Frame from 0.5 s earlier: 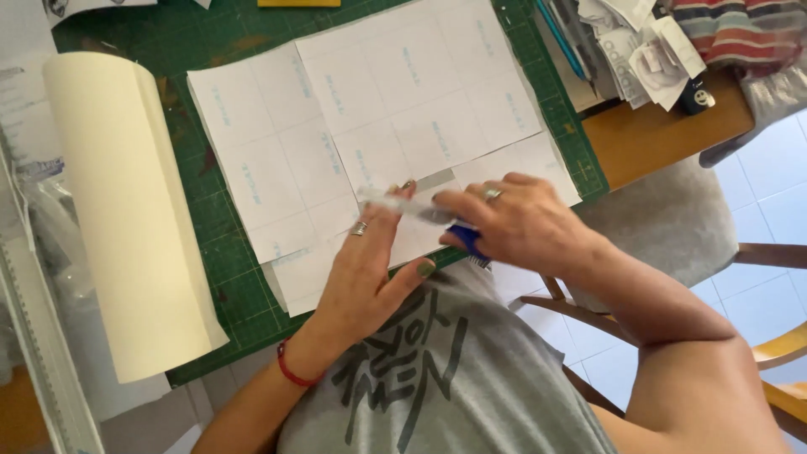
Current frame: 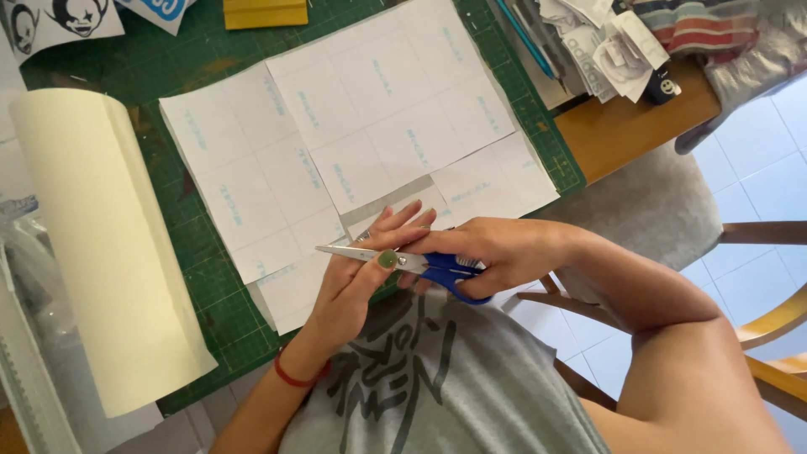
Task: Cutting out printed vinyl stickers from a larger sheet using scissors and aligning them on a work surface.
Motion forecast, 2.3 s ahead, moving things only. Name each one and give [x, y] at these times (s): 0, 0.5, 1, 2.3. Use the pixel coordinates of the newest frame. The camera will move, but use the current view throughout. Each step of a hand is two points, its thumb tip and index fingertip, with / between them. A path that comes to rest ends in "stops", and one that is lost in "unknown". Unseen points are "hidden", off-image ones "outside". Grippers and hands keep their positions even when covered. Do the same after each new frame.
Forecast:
blue-handled scissors: [416, 264] [399, 266] [395, 270] hidden
white sticker paper scraps: [629, 54] [629, 54] [627, 21] outside
left hand: [395, 256]/[429, 228] [387, 264]/[419, 229] [386, 268]/[418, 234] [333, 270]/[320, 230]
right hand: [453, 291]/[401, 259] [557, 79]/[558, 43] [640, 33]/[644, 53] outside

